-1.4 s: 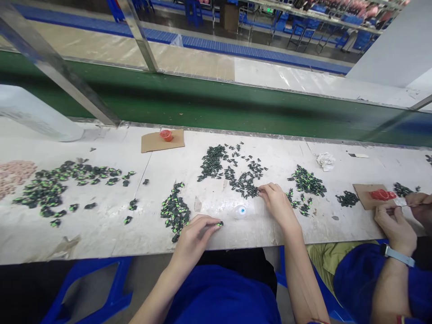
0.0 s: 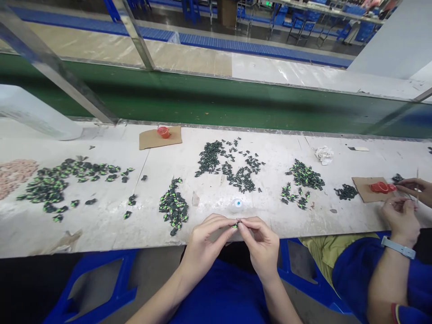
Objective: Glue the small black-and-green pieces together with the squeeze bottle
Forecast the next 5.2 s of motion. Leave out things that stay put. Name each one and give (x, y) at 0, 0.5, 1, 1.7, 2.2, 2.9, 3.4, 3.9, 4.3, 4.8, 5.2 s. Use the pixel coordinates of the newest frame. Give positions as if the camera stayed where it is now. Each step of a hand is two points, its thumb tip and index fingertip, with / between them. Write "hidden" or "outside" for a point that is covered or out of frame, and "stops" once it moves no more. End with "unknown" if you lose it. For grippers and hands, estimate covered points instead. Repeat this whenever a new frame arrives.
small squeeze bottle with blue tip: (237, 204) (237, 204) (237, 204) (237, 204) (237, 204) (237, 204) (242, 210) (253, 208) (242, 209) stops
black-and-green piece: (236, 226) (237, 226) (238, 226) (240, 231) (284, 197) (284, 199) stops
small dark piece: (238, 223) (240, 223) (241, 226) (242, 230) (285, 197) (285, 199) stops
left hand: (234, 228)/(239, 226) (236, 227)/(240, 226) (233, 227)/(240, 225) (233, 228)/(242, 228) (187, 206)/(189, 199) (187, 205)/(192, 208) (217, 212)/(222, 215) (216, 213)/(217, 213) stops
right hand: (241, 225)/(239, 225) (240, 227)/(241, 228) (244, 231)/(238, 219) (242, 233)/(242, 224) (284, 197)/(286, 192) (259, 206)/(267, 189) (232, 215)/(240, 207) (249, 209)/(250, 207) (238, 208)/(240, 212) stops

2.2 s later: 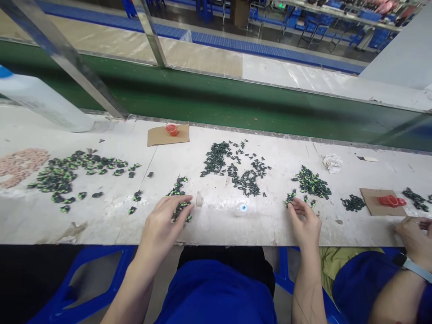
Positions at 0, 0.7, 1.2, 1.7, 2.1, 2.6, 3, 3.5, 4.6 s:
small squeeze bottle with blue tip: (242, 209) (242, 209) (247, 216) (258, 214) (247, 214) (245, 214) (245, 214) (244, 214) (237, 212)
left hand: (192, 207)/(194, 200) (191, 206)/(195, 208) (220, 215)/(225, 219) (219, 216)/(221, 215) (219, 214)/(220, 215) (220, 215)/(220, 215) (220, 214)/(220, 215) (220, 215)/(220, 215) (214, 214)/(219, 213)
right hand: (289, 204)/(291, 199) (263, 212)/(273, 195) (236, 220)/(244, 212) (253, 215)/(254, 213) (242, 212)/(243, 217) (242, 212)/(244, 218) (242, 212)/(244, 218) (242, 212)/(244, 218) (265, 198)/(268, 193)

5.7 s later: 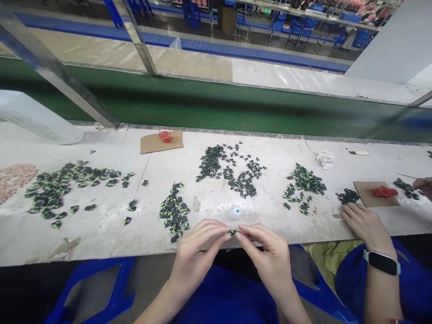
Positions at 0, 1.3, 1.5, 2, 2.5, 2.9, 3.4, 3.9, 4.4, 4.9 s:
black-and-green piece: (231, 233) (228, 280) hidden hidden hidden (216, 241) (224, 249) (229, 240) (229, 235) (237, 246)
small dark piece: (236, 231) (296, 238) (295, 238) (289, 235) (285, 230) (254, 246) (229, 244) (232, 237) (231, 234) (238, 245)
left hand: (228, 234)/(234, 233) (218, 270)/(225, 279) (228, 282)/(229, 287) (231, 275)/(228, 285) unknown
right hand: (238, 235)/(234, 230) (298, 240)/(300, 240) (297, 240)/(299, 239) (292, 238)/(292, 237) (287, 234)/(286, 232) (255, 247)/(254, 245) (231, 249)/(227, 247) (234, 241)/(228, 244) (235, 238)/(226, 235) (242, 248)/(240, 254)

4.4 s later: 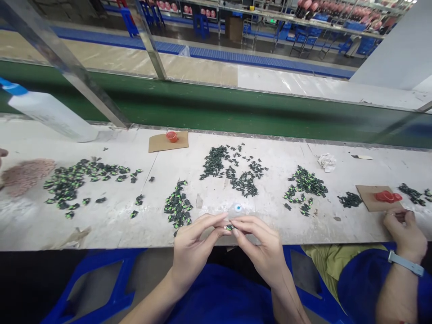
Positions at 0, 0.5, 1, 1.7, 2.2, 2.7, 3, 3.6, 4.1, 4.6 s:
small squeeze bottle with blue tip: (236, 210) (236, 210) (236, 210) (239, 208) (254, 208) (245, 206) (244, 206) (244, 206) (245, 206) (255, 204)
black-and-green piece: (229, 228) (236, 238) (286, 202) hidden hidden hidden hidden hidden hidden hidden
small dark piece: (232, 227) (238, 238) (286, 202) hidden hidden hidden hidden hidden hidden hidden
black-and-green piece: hidden hidden hidden (196, 198) (221, 209) stops
left hand: (225, 227)/(231, 219) (230, 238)/(241, 239) (191, 204)/(198, 194) (194, 198)/(198, 204) (218, 209)/(220, 206) stops
right hand: (235, 231)/(226, 228) (241, 241)/(239, 246) (287, 203)/(285, 202) (234, 214)/(239, 207) (250, 210)/(250, 206) (242, 204)/(241, 210) (241, 204)/(239, 209) (242, 204)/(240, 210) (242, 204)/(241, 210) (250, 205)/(251, 204)

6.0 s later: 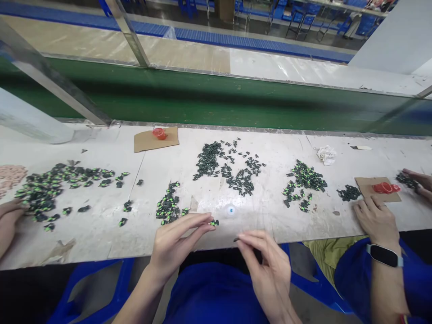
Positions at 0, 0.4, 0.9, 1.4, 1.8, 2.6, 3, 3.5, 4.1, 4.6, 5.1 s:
small squeeze bottle with blue tip: (231, 212) (231, 212) (231, 212) (231, 212) (231, 212) (231, 212) (228, 212) (252, 210) (246, 211) (243, 209) (242, 209)
black-and-green piece: (214, 223) (223, 243) (230, 247) (231, 242) (236, 244) (289, 202) hidden hidden hidden hidden hidden
small dark piece: (236, 239) (226, 241) (233, 246) (233, 240) (239, 243) (290, 202) hidden hidden hidden hidden hidden
left hand: (211, 226)/(215, 218) (216, 246)/(225, 239) (222, 250)/(229, 243) (226, 243)/(234, 243) (229, 244)/(240, 244) (182, 206)/(187, 203) (183, 203)/(194, 204) (219, 216)/(221, 217) (214, 213)/(216, 208) (214, 213)/(217, 213) (214, 212)/(216, 213)
right hand: (242, 237)/(238, 236) (230, 244)/(226, 244) (233, 246)/(235, 240) (234, 243)/(239, 230) (236, 245)/(243, 233) (288, 200)/(292, 197) (222, 221)/(229, 207) (246, 216)/(251, 211) (245, 207)/(247, 216) (242, 205)/(242, 214) (241, 206)/(240, 213)

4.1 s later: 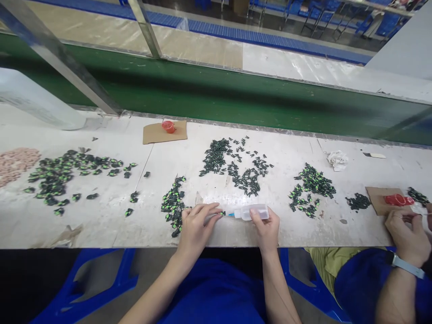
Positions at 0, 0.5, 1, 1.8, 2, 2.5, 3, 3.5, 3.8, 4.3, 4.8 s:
small squeeze bottle with blue tip: (252, 213) (249, 210) (248, 211) (247, 212) (247, 212) (248, 208) (249, 219) (227, 199) stops
black-and-green piece: (223, 213) (223, 213) (224, 213) (224, 213) (224, 213) (223, 214) (215, 211) (208, 210) (208, 213) (227, 225) (237, 225)
small dark piece: hidden hidden hidden hidden hidden hidden hidden hidden (258, 186) (259, 202) (241, 222)
left hand: (218, 212)/(220, 207) (218, 211)/(221, 211) (218, 211)/(220, 212) (218, 211)/(221, 212) (218, 211)/(221, 212) (218, 212)/(222, 209) (209, 213)/(215, 211) (204, 216)/(208, 210) (204, 218)/(210, 214) (224, 226)/(227, 225) (232, 227)/(240, 223)
right hand: (251, 208)/(251, 218) (247, 206)/(246, 215) (246, 207)/(245, 213) (246, 208)/(245, 215) (246, 207)/(246, 216) (242, 213)/(251, 204) (242, 223)/(245, 200) (219, 210)/(222, 192) (258, 192)/(251, 187) (260, 203)/(257, 202) (243, 226)/(239, 224)

